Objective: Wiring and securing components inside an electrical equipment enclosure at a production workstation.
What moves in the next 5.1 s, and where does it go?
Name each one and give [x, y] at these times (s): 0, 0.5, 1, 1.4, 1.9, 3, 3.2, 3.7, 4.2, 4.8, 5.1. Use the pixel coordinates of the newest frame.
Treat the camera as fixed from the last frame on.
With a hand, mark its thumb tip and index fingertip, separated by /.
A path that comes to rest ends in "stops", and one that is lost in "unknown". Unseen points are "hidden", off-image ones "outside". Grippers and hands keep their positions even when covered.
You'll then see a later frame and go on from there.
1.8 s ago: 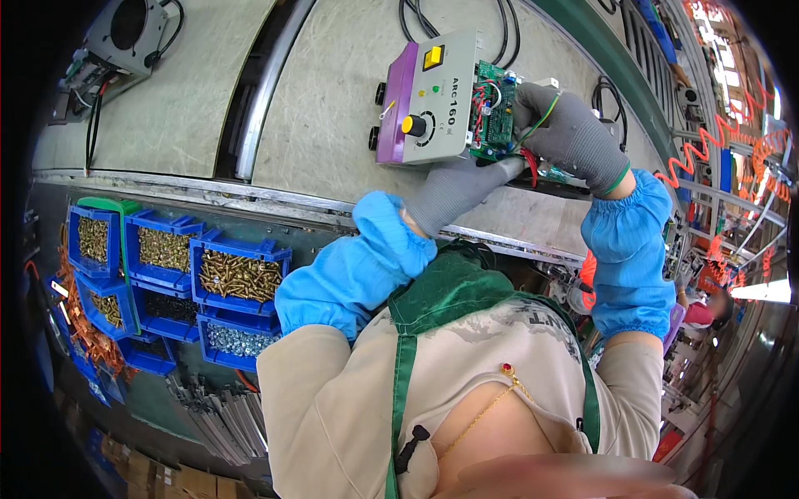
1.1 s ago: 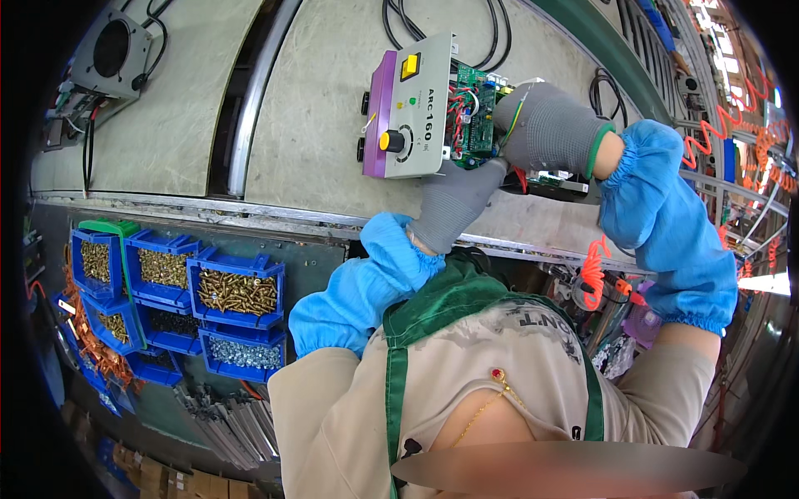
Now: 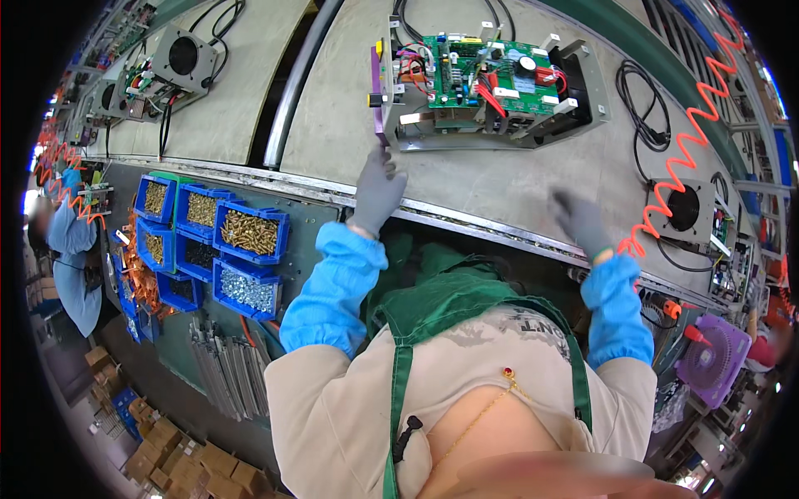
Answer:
silver pneumatic screwdriver: hidden [567, 283] [507, 263] [469, 242] [458, 248] [472, 262] [473, 270] [447, 256] [492, 248] [572, 293] [578, 299]
long flat metal strip: hidden hidden hidden hidden hidden hidden hidden hidden [222, 286] [416, 181] [425, 179]
brass screw: hidden hidden hidden hidden hidden [379, 189] [384, 194] [344, 190] [396, 149] [571, 181] [584, 183]
left hand: [401, 175]/[385, 152] [506, 264]/[512, 239] [491, 248]/[497, 239] [242, 224]/[236, 215] [248, 224]/[242, 214] [365, 176]/[381, 179] [380, 187]/[389, 192] [256, 335]/[247, 338] [220, 293]/[210, 276] [409, 182]/[410, 168] [409, 190]/[406, 173]
right hand: [553, 202]/[561, 200] [584, 305]/[585, 277] [525, 285]/[489, 258] [492, 272]/[471, 244] [478, 282]/[460, 251] [483, 315]/[474, 229] [491, 318]/[469, 239] [463, 295]/[449, 228] [509, 296]/[492, 223] [574, 333]/[578, 274] [583, 345]/[582, 278]

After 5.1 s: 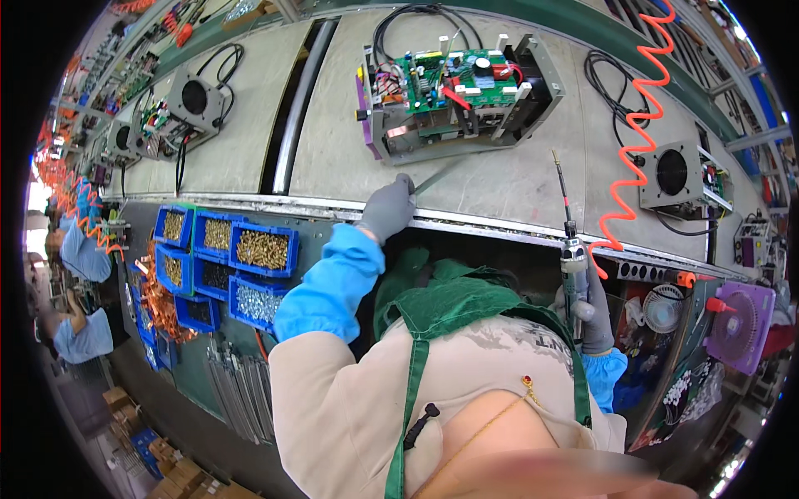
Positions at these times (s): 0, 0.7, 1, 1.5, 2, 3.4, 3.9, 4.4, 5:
silver pneumatic screwdriver: [574, 268] [586, 278] [573, 272] [561, 258] [559, 254] [563, 214] [564, 199] stops
long flat metal strip: [418, 188] [457, 111] [465, 98] [467, 93] [468, 93] [478, 89] stops
brass screw: [554, 156] [580, 155] [557, 150] [534, 142] [531, 140] [534, 99] [532, 96] hidden hidden
left hand: [405, 200]/[401, 185] [441, 132]/[453, 99] [464, 105]/[492, 81] [478, 100]/[497, 79] [476, 104]/[499, 79] [477, 97]/[485, 78] [478, 98]/[487, 79] [262, 250]/[254, 245] [247, 256]/[243, 254]
right hand: [586, 306]/[578, 252] [585, 316]/[592, 256] [568, 321]/[580, 250] [562, 306]/[566, 240] [565, 294]/[567, 236] [565, 245]/[566, 193] [578, 228]/[569, 188] [581, 222]/[570, 184] [582, 221]/[573, 180]

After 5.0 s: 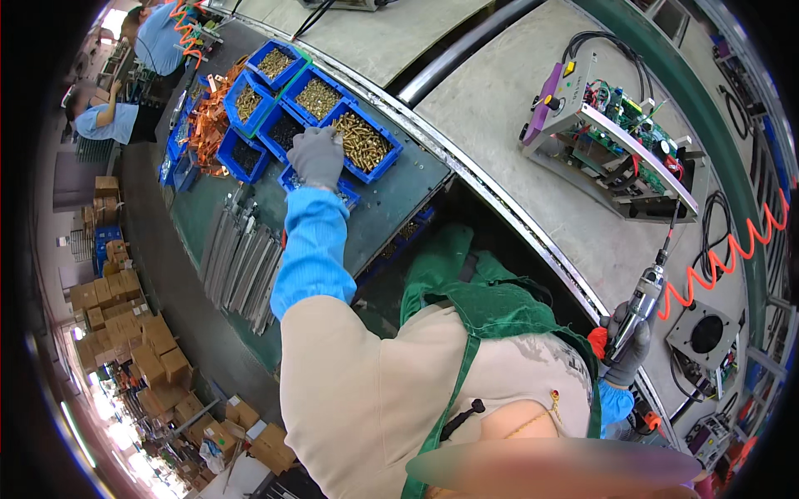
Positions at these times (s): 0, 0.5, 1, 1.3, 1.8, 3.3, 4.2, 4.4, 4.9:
left hand: [336, 137]/[332, 132] [335, 131]/[328, 129] [408, 84]/[409, 79] [683, 170]/[691, 167] [674, 177]/[679, 174] [675, 181]/[678, 185] stops
right hand: [646, 324]/[655, 285] [641, 324]/[650, 282] [643, 327]/[651, 282] [648, 331]/[650, 283] [640, 326]/[647, 283] [630, 322]/[649, 281] stops

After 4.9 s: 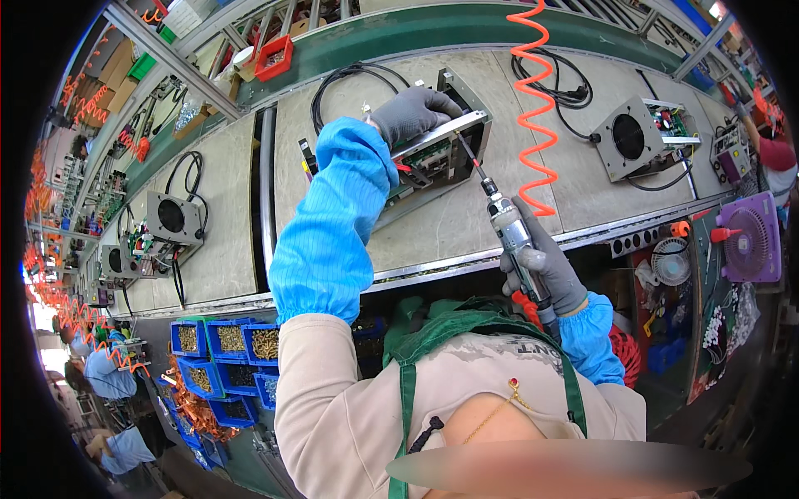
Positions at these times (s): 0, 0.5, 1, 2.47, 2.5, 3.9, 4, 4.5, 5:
long flat metal strip: [419, 141] [414, 142] [414, 142] [404, 147] [404, 147] [404, 147] [416, 145] stops
left hand: [447, 122]/[457, 116] [446, 136]/[456, 118] [446, 137]/[457, 116] [411, 239]/[403, 227] [402, 240]/[393, 228] [436, 103]/[439, 101] [443, 124]/[447, 118] stops

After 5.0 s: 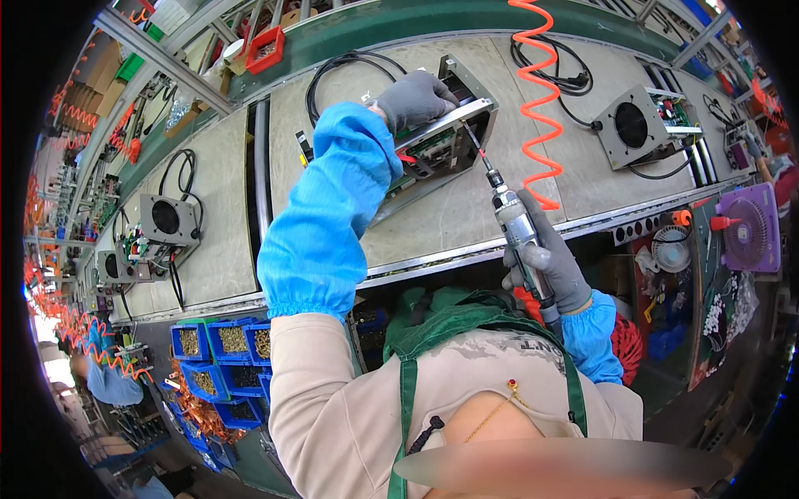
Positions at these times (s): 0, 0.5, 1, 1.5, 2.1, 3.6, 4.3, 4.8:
silver pneumatic screwdriver: [516, 222] [514, 222] [518, 221] [519, 220] [526, 251] [517, 227] [513, 228] [525, 217]
long flat metal strip: [418, 132] [415, 131] [414, 131] [414, 130] [406, 139] stops
left hand: [450, 110]/[453, 105] [456, 131]/[453, 113] [454, 126]/[453, 112] [452, 126]/[450, 112] [511, 236]/[542, 228] [452, 128]/[446, 117] [453, 128]/[448, 118] [454, 125]/[448, 94]
right hand: [526, 257]/[516, 200] [542, 248]/[519, 195] [533, 252]/[521, 192] [529, 257]/[523, 195] [527, 235]/[505, 228] [534, 237]/[509, 233] [521, 245]/[506, 244] [538, 253]/[523, 192]

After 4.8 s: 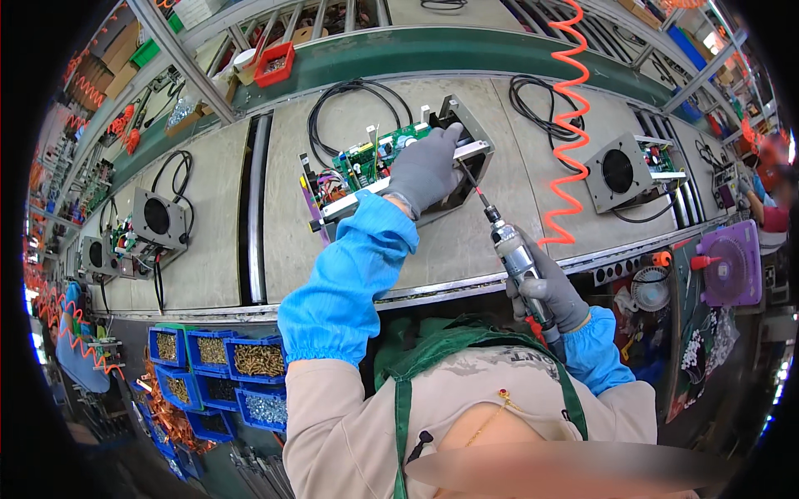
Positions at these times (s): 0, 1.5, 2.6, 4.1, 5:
silver pneumatic screwdriver: [514, 256] [478, 297] [415, 336] [464, 309] [474, 283]
brass screw: hidden hidden [329, 302] [366, 233] [407, 191]
left hand: [453, 164]/[451, 134] [385, 222]/[319, 199] [321, 309]/[320, 299] [254, 407]/[251, 408] [388, 175]/[395, 167]
right hand: [525, 289]/[513, 233] [523, 311]/[476, 312] [442, 365]/[410, 322] [483, 351]/[457, 287] [471, 322]/[474, 258]

